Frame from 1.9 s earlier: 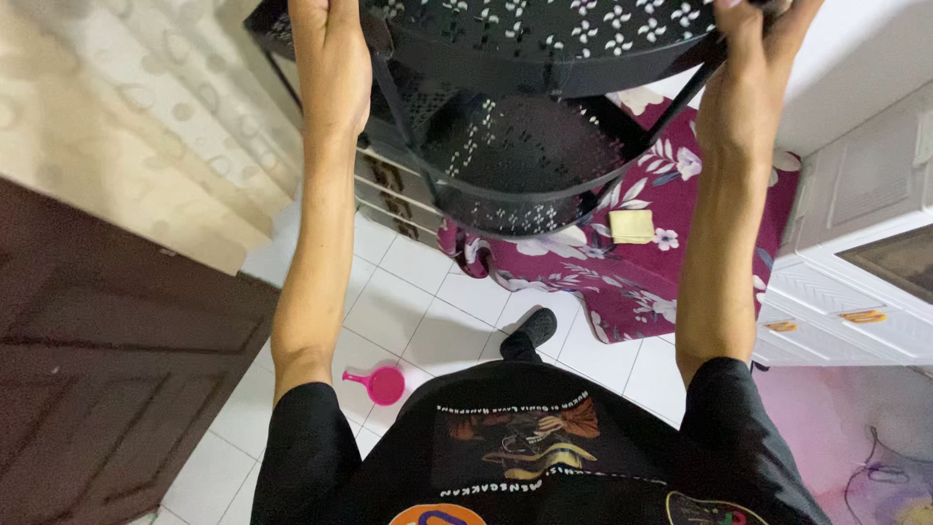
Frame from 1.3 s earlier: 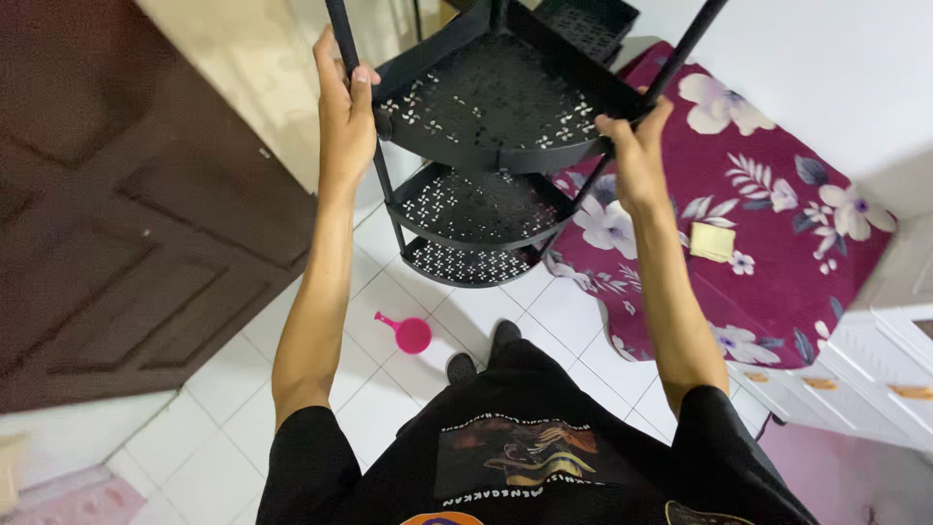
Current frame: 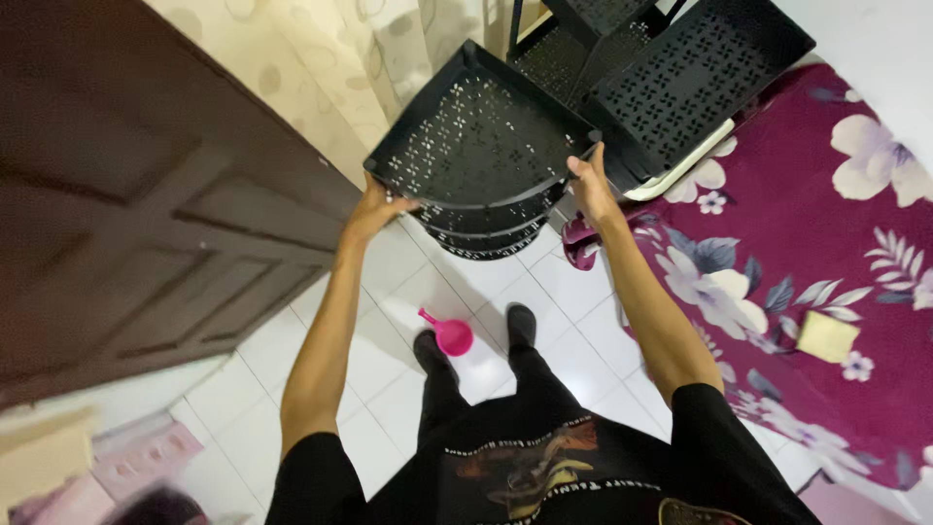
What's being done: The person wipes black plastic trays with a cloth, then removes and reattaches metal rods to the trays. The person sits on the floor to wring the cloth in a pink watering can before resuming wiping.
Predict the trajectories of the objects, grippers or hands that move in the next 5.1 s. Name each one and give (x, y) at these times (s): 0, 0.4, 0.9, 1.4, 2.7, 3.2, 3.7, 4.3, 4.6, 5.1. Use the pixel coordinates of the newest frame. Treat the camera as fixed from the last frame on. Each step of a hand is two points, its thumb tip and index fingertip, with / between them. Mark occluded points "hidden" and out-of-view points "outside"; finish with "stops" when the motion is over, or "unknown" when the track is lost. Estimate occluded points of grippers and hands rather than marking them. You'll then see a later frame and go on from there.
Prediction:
black tiered corner rack: (484, 163) (497, 134) (482, 129) (444, 146) stops
pale yellow cloth: (827, 337) (827, 337) (827, 337) (827, 337) (827, 337) (827, 337) (827, 337) (735, 325) stops
left hand: (416, 203)/(389, 152) (427, 146)/(412, 132) (423, 156)/(402, 140) (456, 158)/(451, 135) (486, 188)/(490, 151) (606, 285)/(616, 265) (692, 361)/(696, 344) (765, 348)/(781, 317) (768, 340)/(774, 317) (799, 369)/(795, 349)
right hand: (571, 160)/(600, 141) (579, 145)/(616, 134) (543, 159)/(567, 138) (526, 127)/(540, 100) (550, 195)/(560, 166) (668, 365)/(695, 350) (735, 424)/(752, 414) (785, 399)/(804, 386) (779, 382)/(798, 369) (788, 388)/(819, 379)

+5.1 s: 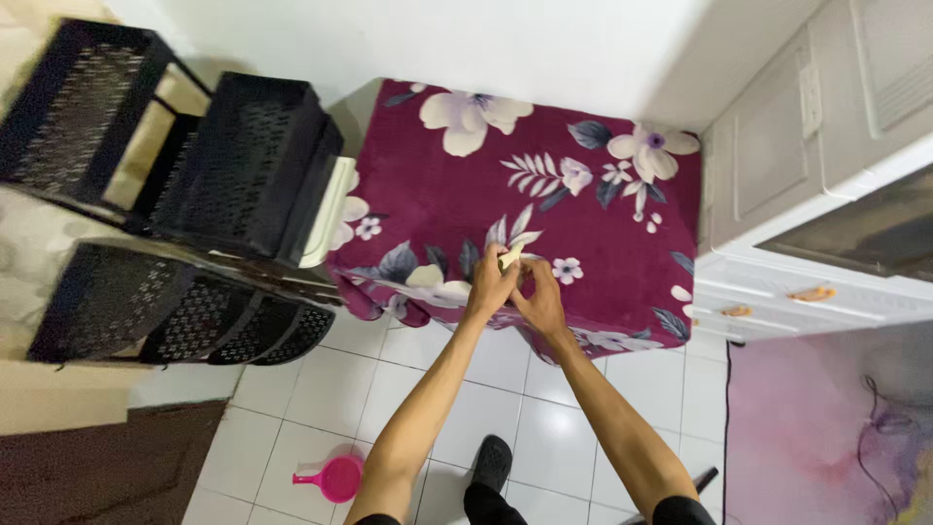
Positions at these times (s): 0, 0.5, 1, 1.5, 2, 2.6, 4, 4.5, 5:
pale yellow cloth: (510, 260) (388, 313) (246, 458) (215, 485) (272, 505) outside outside outside outside
left hand: (518, 263)/(506, 252) (401, 327)/(392, 306) (242, 470)/(235, 448) (211, 490)/(213, 473) (275, 512)/(272, 494) outside outside outside outside
right hand: (508, 284)/(519, 261) (404, 330)/(401, 321) (265, 459)/(262, 446) (249, 482)/(239, 483) (296, 506)/(289, 504) outside outside outside outside

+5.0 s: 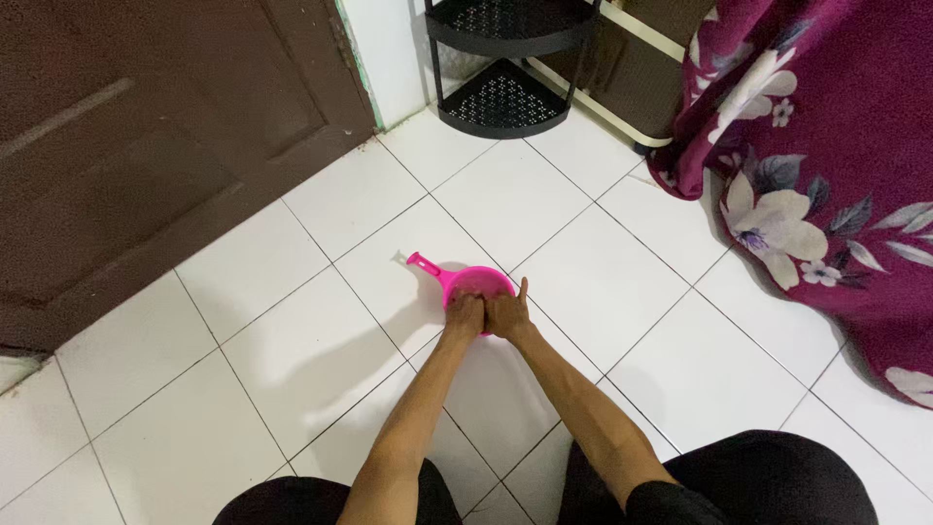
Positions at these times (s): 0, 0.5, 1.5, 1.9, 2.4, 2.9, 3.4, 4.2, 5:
pale yellow cloth: (484, 302) (489, 274) (482, 279) (486, 297) (496, 272) (495, 263) (502, 259) (503, 258) (505, 269)
left hand: (480, 301)/(484, 300) (485, 276)/(487, 271) (478, 283)/(478, 274) (479, 305)/(483, 296) (491, 273)/(492, 273) (478, 267)/(484, 265) (493, 256)/(489, 242) (500, 268)/(497, 257) (505, 286)/(510, 262)
right hand: (482, 328)/(491, 313) (493, 286)/(491, 275) (487, 288)/(480, 276) (486, 305)/(488, 301) (494, 288)/(499, 279) (511, 274)/(503, 266) (509, 260)/(514, 251) (501, 263)/(498, 249) (504, 270)/(502, 258)

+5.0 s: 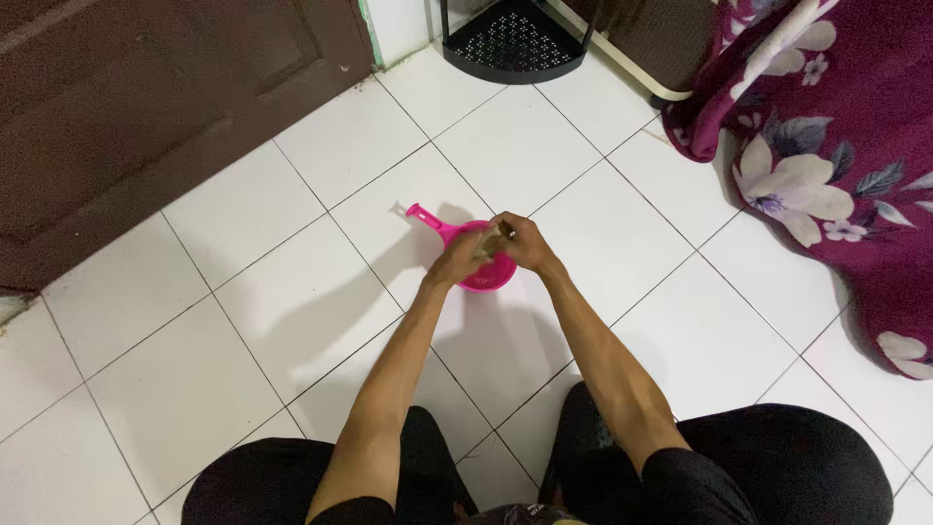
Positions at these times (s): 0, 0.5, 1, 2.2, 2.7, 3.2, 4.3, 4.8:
pale yellow cloth: (493, 242) (493, 259) (484, 261) (489, 253) (490, 252) (493, 261) (499, 258) (492, 261)
left hand: (491, 259)/(498, 235) (481, 254)/(488, 243) (474, 266)/(480, 263) (474, 258)/(483, 243) (483, 249)/(484, 249) (485, 265)/(485, 265) (488, 249)/(494, 239) (485, 267)/(485, 267)
right hand: (491, 243)/(490, 230) (491, 282)/(491, 270) (490, 259)/(494, 260) (483, 261)/(486, 257) (492, 259)/(497, 257) (498, 257)/(502, 262) (499, 276)/(504, 267) (496, 259)/(501, 262)

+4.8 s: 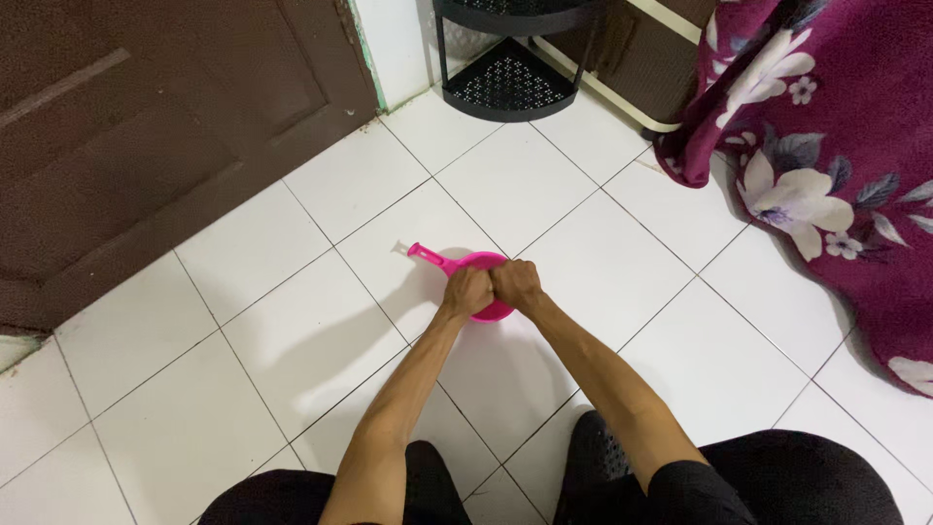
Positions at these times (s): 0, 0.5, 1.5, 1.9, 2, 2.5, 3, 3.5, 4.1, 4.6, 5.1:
pale yellow cloth: (491, 281) (495, 278) (505, 235) (503, 206) (500, 194) (528, 71) hidden hidden hidden hidden hidden
left hand: (484, 288)/(484, 288) (490, 287)/(488, 289) (504, 248)/(487, 233) (495, 189)/(496, 194) (491, 182)/(502, 174) (504, 78)/(501, 18) unknown
right hand: (495, 280)/(500, 282) (495, 279)/(498, 277) (509, 235)/(513, 222) (510, 204)/(515, 177) (510, 187)/(521, 149) (572, 54)/outside unknown

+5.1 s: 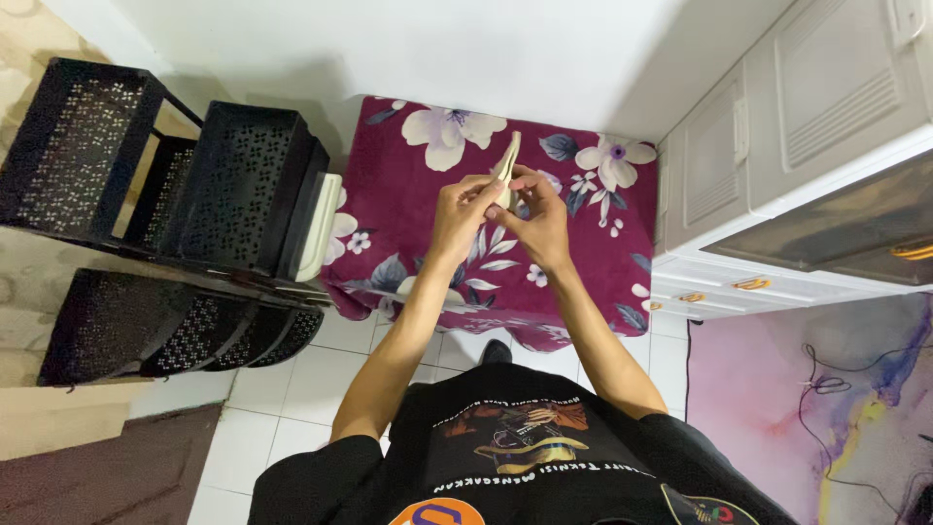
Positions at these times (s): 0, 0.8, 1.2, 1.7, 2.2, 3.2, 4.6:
pale yellow cloth: (504, 172) (496, 176) (467, 171) (449, 160) (465, 181) (474, 185) (488, 193)
left hand: (498, 184)/(503, 179) (432, 148)/(429, 148) (431, 144)/(431, 139) (451, 155)/(453, 137) (445, 152)/(442, 127) (443, 171)/(445, 180) (465, 194)/(460, 165)
right hand: (491, 210)/(510, 187) (563, 148)/(562, 152) (519, 146)/(518, 148) (459, 156)/(461, 142) (496, 164)/(490, 159) (515, 155)/(507, 169) (505, 210)/(525, 199)

